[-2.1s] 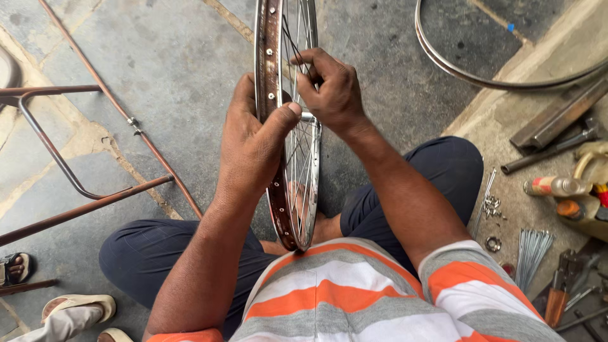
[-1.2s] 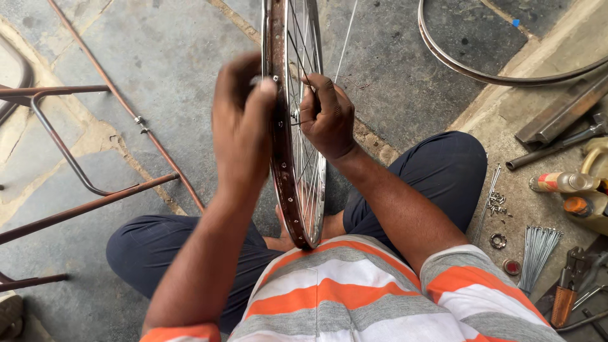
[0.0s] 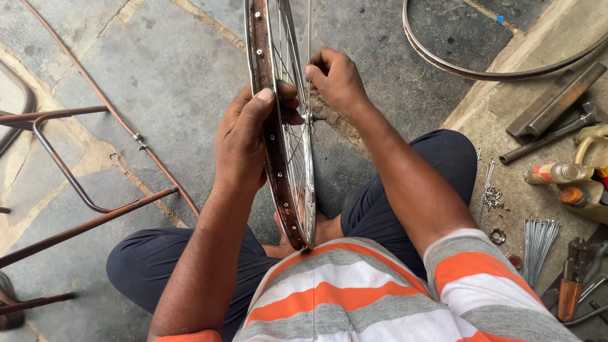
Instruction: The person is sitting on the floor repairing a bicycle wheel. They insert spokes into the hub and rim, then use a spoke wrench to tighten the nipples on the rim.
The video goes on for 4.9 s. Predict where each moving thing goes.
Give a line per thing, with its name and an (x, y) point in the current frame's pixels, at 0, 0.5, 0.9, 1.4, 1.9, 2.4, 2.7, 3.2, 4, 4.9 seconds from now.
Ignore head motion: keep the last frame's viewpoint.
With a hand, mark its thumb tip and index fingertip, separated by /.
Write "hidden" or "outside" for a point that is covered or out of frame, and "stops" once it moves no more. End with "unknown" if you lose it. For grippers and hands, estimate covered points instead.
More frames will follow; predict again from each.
spoked bicycle wheel with rusty rim: (284, 116) (284, 116) (287, 116) (270, 119) (265, 124) (314, 119) (323, 116) (305, 99) (245, 133) (254, 132)
thin steel spoke: (310, 43) (283, 55) (289, 50) (294, 126) (289, 136) hidden hidden hidden hidden hidden
left hand: (265, 95)/(287, 91) (265, 102)/(286, 97) (272, 103)/(292, 101) (231, 99)/(272, 105) (241, 106)/(262, 98) (252, 124)/(261, 101) (260, 119)/(269, 100) (284, 121)/(274, 84) (255, 137)/(257, 100) (270, 131)/(264, 97)
right hand: (305, 65)/(308, 68) (279, 75)/(281, 69) (289, 44)/(293, 27) (284, 125)/(281, 121) (291, 131)/(287, 107) (539, 168)/(542, 161) (525, 191)/(530, 184) (536, 172)/(542, 171) (238, 92)/(242, 83) (262, 103)/(265, 90)

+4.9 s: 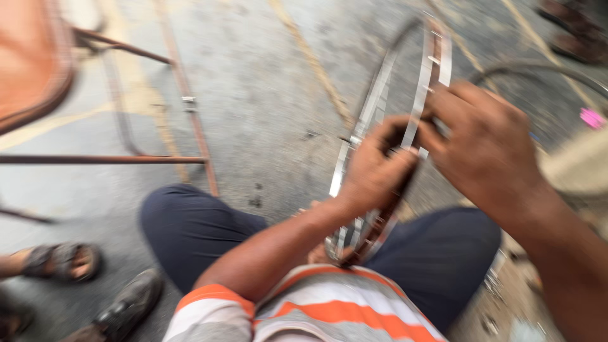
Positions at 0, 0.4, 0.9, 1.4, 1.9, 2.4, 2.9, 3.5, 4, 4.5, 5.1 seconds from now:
spoked bicycle wheel with rusty rim: (389, 147) (393, 149) (398, 151) (396, 145) (395, 147) (392, 145) (391, 145) (390, 150) (401, 149) (402, 142) (385, 133)
left hand: (412, 153)/(416, 124) (431, 156)/(428, 131) (435, 160)/(431, 134) (432, 158)/(429, 130) (426, 157)/(424, 130) (426, 156)/(422, 127) (416, 133)/(423, 124) (421, 132)/(424, 135) (431, 127)/(436, 131) (441, 114)/(442, 115) (424, 125)/(431, 120)
right hand: (426, 129)/(439, 121) (435, 119)/(441, 116) (438, 121)/(439, 110) (437, 122)/(438, 111) (429, 129)/(432, 116) (432, 128)/(433, 118) (433, 128)/(435, 117) (440, 134)/(441, 125) (442, 128)/(445, 118) (452, 101)/(453, 94) (438, 120)/(443, 108)

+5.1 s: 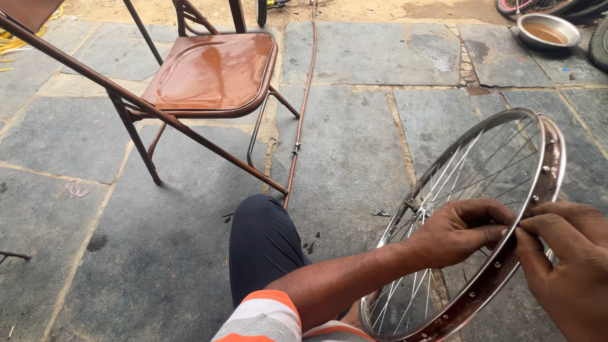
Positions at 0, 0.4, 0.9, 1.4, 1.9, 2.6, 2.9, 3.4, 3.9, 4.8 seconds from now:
spoked bicycle wheel with rusty rim: (463, 226) (430, 237) (438, 237) (439, 237) (437, 238) (427, 234) (426, 219) (429, 217) (429, 219) (428, 229)
left hand: (500, 234)/(508, 233) (472, 229)/(476, 231) (484, 250)/(491, 246) (484, 248)/(489, 245) (486, 242)/(489, 243) (469, 238)/(471, 236) (465, 230)/(465, 229) (466, 229)/(466, 228) (463, 227)/(464, 226) (458, 226)/(460, 226)
right hand: (516, 233)/(524, 225) (478, 237)/(491, 226) (497, 248)/(504, 237) (500, 249)/(507, 237) (498, 248)/(504, 236) (486, 244)/(491, 231) (475, 229)/(477, 217) (477, 232)/(478, 218) (475, 231)/(479, 215) (467, 228)/(472, 217)

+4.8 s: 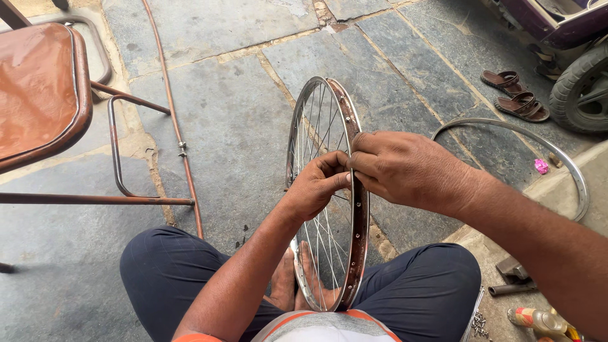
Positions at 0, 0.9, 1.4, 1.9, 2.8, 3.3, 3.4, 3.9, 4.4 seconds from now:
spoked bicycle wheel with rusty rim: (328, 193) (343, 195) hidden hidden (314, 167) stops
round metal spoke wrench: outside outside outside (438, 309) (328, 163) (321, 166) stops
left hand: (352, 176)/(355, 173) (333, 179)/(329, 181) unknown
right hand: (357, 180)/(358, 166) (367, 215)/(375, 199) outside (479, 332)/(483, 327) (311, 179)/(321, 164) (308, 183)/(314, 169) stops

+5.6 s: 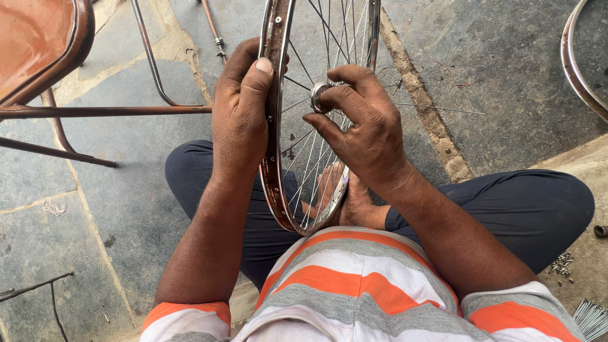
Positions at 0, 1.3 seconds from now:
round metal spoke wrench: (323, 97) (300, 83)
left hand: (264, 65)/(276, 50) (275, 72)/(285, 53)
right hand: (307, 121)/(320, 102) (315, 91)/(307, 78)

